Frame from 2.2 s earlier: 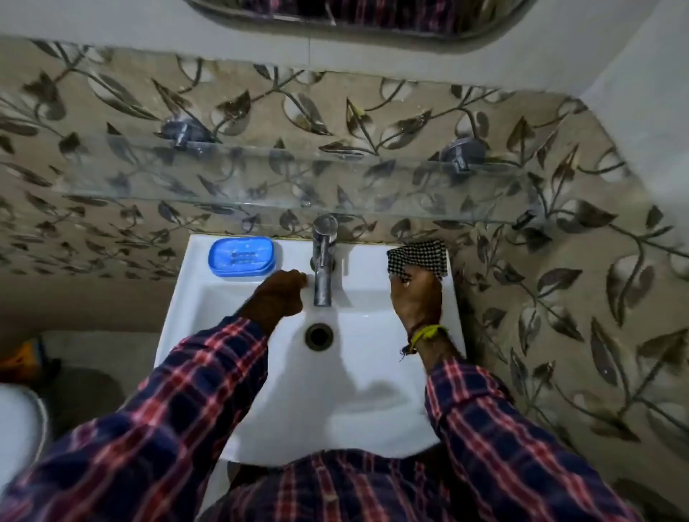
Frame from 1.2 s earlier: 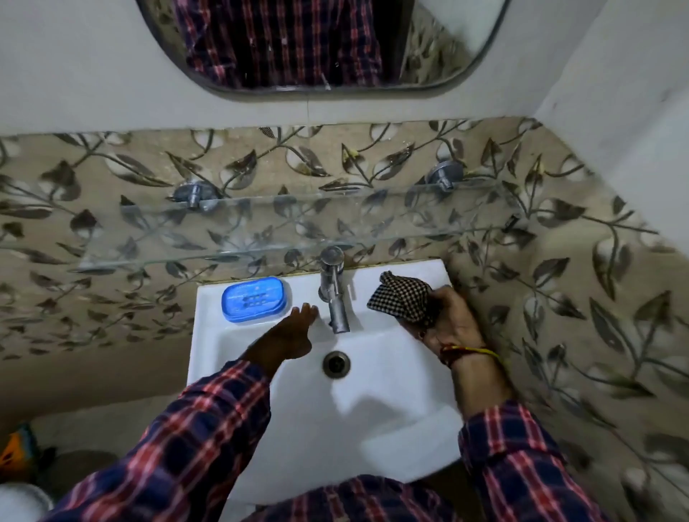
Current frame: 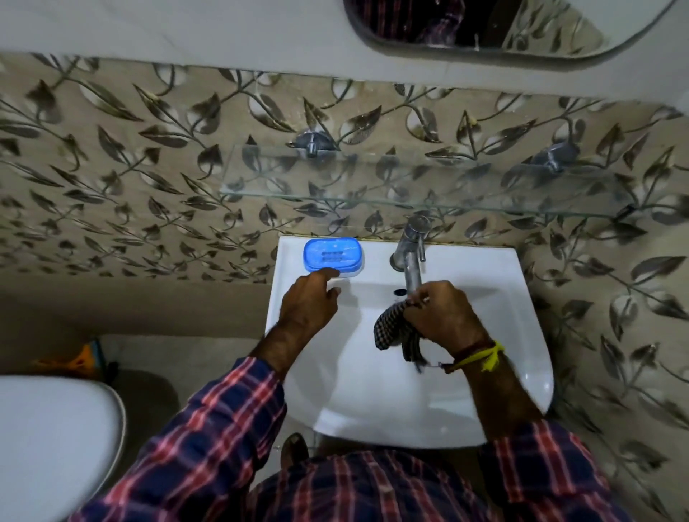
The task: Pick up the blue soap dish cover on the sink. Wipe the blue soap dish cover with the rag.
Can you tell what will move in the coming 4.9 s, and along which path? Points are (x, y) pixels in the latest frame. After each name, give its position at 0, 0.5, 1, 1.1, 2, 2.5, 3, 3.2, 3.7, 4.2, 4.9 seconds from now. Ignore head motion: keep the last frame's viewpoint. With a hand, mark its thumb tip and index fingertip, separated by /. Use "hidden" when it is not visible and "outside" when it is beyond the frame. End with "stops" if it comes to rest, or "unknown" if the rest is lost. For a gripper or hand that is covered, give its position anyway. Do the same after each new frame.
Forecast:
blue plastic soap dish cover: (333, 255) (333, 255) (333, 255) (333, 255) (330, 248) (337, 282) (369, 290) (379, 308) (387, 272) (398, 266) (409, 272)
black and white checkered rag: (396, 328) (400, 318) (379, 295) (380, 297) (391, 282) (428, 290) (451, 304) (455, 306) (472, 290) (471, 304) (441, 295)
left hand: (336, 287)/(333, 270) (318, 270)/(301, 260) (316, 259)/(298, 268) (319, 251)/(306, 269) (311, 244)/(313, 244) (322, 264)/(336, 260) (335, 243)/(383, 263) (345, 257)/(387, 282) (389, 246)/(389, 251) (398, 235)/(410, 246) (419, 246)/(433, 229)
right hand: (408, 312)/(410, 311) (397, 284)/(396, 287) (394, 263)/(381, 268) (386, 267)/(381, 265) (399, 271)/(391, 262) (435, 271)/(433, 266) (455, 283)/(453, 282) (460, 284)/(461, 283) (472, 271)/(476, 268) (458, 272)/(460, 268) (430, 260)/(426, 250)

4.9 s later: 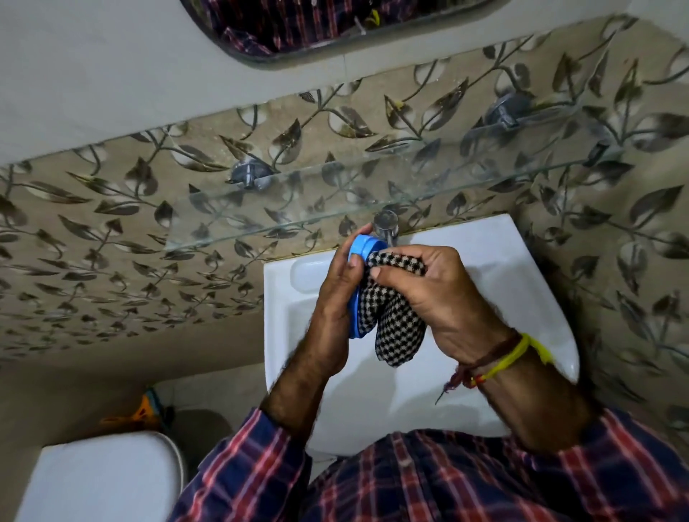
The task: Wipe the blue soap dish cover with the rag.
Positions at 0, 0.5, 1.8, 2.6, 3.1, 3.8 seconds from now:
blue plastic soap dish cover: (362, 284) (361, 286) (355, 280) (358, 295) (363, 305) (370, 324)
black and white checkered rag: (393, 303) (390, 307) (383, 336) (394, 341) (407, 316) (426, 281)
left hand: (360, 258)/(376, 233) (359, 257)/(375, 234) (335, 241)/(354, 228) (333, 258)/(353, 253) (334, 267)/(359, 267) (350, 280)/(379, 292)
right hand: (374, 269)/(366, 260) (370, 276)/(364, 272) (379, 344)/(369, 335) (387, 323)/(378, 317) (388, 310)/(380, 298) (401, 299)/(384, 287)

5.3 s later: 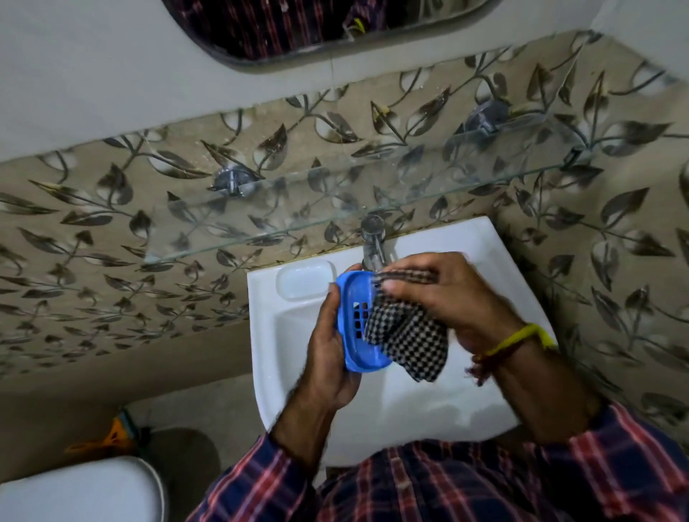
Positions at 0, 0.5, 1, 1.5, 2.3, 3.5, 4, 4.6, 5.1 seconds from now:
blue plastic soap dish cover: (363, 321) (364, 322) (365, 320) (358, 317) (351, 313) (340, 310) (341, 306) (338, 310) (336, 311)
black and white checkered rag: (408, 325) (379, 302) (396, 296) (360, 322) (357, 354) (356, 314) (358, 309) (336, 295) (348, 291)
left hand: (340, 288)/(373, 275) (343, 288)/(371, 273) (338, 289)/(368, 275) (337, 287)/(365, 273) (331, 284)/(361, 274) (309, 278)/(360, 281) (307, 279)/(357, 276) (315, 282)/(356, 273) (311, 280)/(341, 267)
right hand: (384, 287)/(383, 275) (362, 306)/(355, 282) (384, 304)/(379, 273) (365, 327)/(342, 303) (369, 357)/(337, 344) (366, 320)/(347, 306) (367, 313)/(346, 288) (346, 301)/(333, 275) (356, 297)/(345, 278)

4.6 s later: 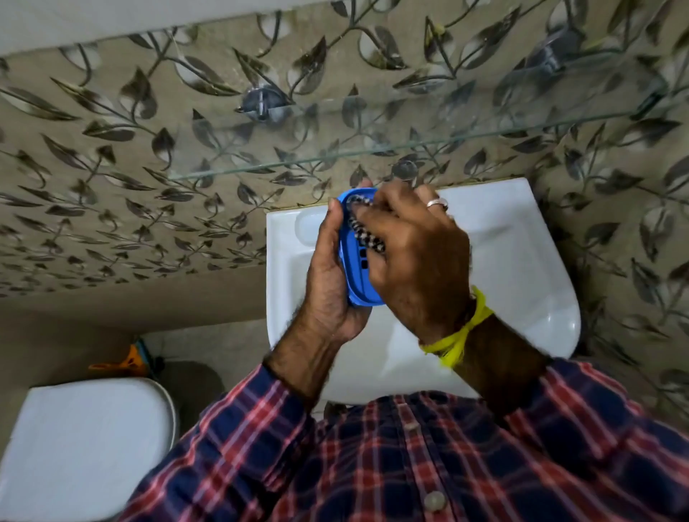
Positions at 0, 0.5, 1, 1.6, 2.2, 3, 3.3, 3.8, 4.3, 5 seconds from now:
blue plastic soap dish cover: (364, 246) (362, 248) (366, 251) (365, 244) (359, 251) (367, 287) (364, 286) (367, 282) (370, 275) (354, 251)
black and white checkered rag: (365, 228) (377, 227) (390, 236) (389, 289) (444, 266) (384, 232) (381, 245) (383, 234) (384, 247) (381, 257)
left hand: (343, 214)/(386, 210) (341, 210)/(371, 203) (345, 213)/(372, 212) (343, 205)/(370, 199) (362, 224)/(351, 208) (360, 241)/(378, 246) (356, 240)/(368, 246) (361, 235)/(372, 240) (358, 233)/(369, 237) (329, 212)/(348, 217)
right hand: (375, 234)/(365, 207) (385, 234)/(376, 213) (395, 239)/(386, 226) (394, 285)/(373, 282) (417, 253)/(410, 240) (389, 233)/(363, 222) (396, 246)/(361, 230) (394, 241)/(363, 221) (400, 249)/(368, 231) (400, 262)/(367, 236)

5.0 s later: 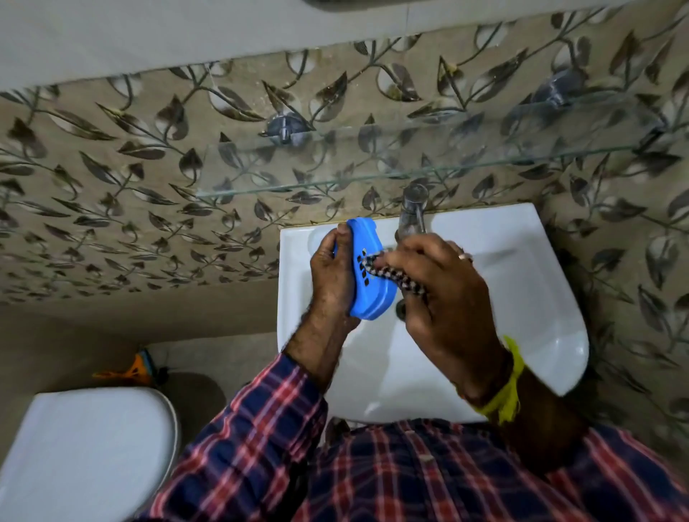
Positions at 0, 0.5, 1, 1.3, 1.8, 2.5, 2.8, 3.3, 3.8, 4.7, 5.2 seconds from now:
blue plastic soap dish cover: (367, 269) (376, 271) (382, 293) (375, 281) (369, 278) (397, 263) (392, 272) (376, 255) (365, 244) (374, 282) (369, 264)
black and white checkered rag: (395, 277) (417, 268) (405, 280) (395, 270) (393, 279) (423, 236) (419, 245) (406, 279) (405, 282) (426, 269) (426, 285)
left hand: (345, 232)/(363, 236) (362, 233)/(356, 218) (348, 213)/(371, 265) (335, 204)/(372, 246) (316, 209)/(358, 230) (366, 217)/(404, 233) (376, 217)/(400, 245) (358, 207)/(375, 241) (341, 206)/(368, 233) (383, 222)/(353, 268) (337, 201)/(349, 262)
right hand: (413, 281)/(382, 256) (403, 262)/(402, 242) (397, 272)/(385, 254) (401, 265)/(386, 245) (401, 268)/(386, 251) (405, 228)/(403, 207) (407, 238)/(400, 218) (410, 272)/(392, 251) (411, 270)/(388, 254) (395, 256)/(398, 238) (410, 266)/(411, 250)

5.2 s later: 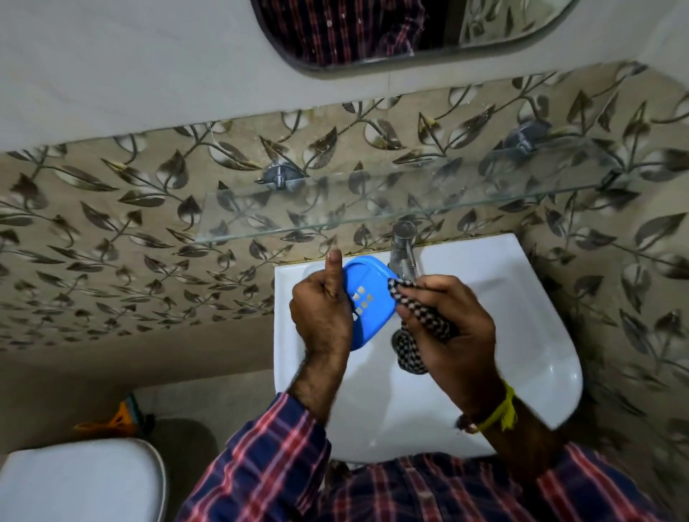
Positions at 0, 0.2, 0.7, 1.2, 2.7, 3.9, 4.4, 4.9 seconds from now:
blue plastic soap dish cover: (364, 301) (364, 293) (383, 296) (395, 317) (373, 316) (381, 338) stops
black and white checkered rag: (420, 321) (408, 313) (417, 308) (403, 287) (388, 368) (387, 309) (400, 305) (406, 319)
left hand: (331, 243)/(344, 300) (319, 247)/(342, 293) (395, 269)/(395, 267) (375, 278)/(404, 267) (328, 272)/(385, 276) (345, 289)/(400, 296) (335, 290)/(386, 291) (338, 290)/(386, 293)
right hand: (404, 303)/(403, 287) (390, 302)/(392, 284) (397, 298)/(399, 273) (405, 293)/(392, 270) (402, 365)/(377, 353) (399, 319)/(379, 288) (406, 312)/(393, 289) (409, 324)/(402, 310)

